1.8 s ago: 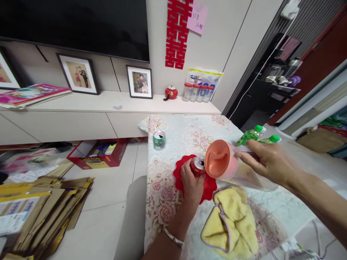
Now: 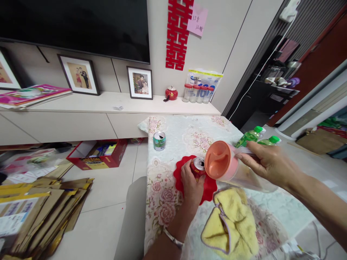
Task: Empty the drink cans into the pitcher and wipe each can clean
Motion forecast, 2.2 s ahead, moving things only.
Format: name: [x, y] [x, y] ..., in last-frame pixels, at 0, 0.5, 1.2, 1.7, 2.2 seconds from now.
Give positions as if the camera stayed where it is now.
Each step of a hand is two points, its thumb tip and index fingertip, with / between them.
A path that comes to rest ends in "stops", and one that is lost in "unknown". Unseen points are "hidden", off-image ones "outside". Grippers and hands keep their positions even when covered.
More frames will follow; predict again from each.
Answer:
clear pitcher with orange lid: [240, 168] [239, 169] [257, 161] [234, 154] [237, 155]
right hand: [240, 155]/[257, 162] [241, 157]/[258, 164] [296, 149]/[301, 167] [268, 151]/[263, 149] [250, 189]/[253, 179]

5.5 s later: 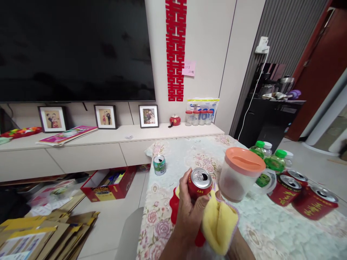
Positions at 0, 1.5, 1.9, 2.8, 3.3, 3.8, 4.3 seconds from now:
red drink can: hidden [198, 195] [191, 191] [195, 199] [183, 192] [183, 190] [191, 193]
yellow cloth: hidden [207, 218] [204, 214] [207, 231] [200, 226] [200, 220] [205, 210]

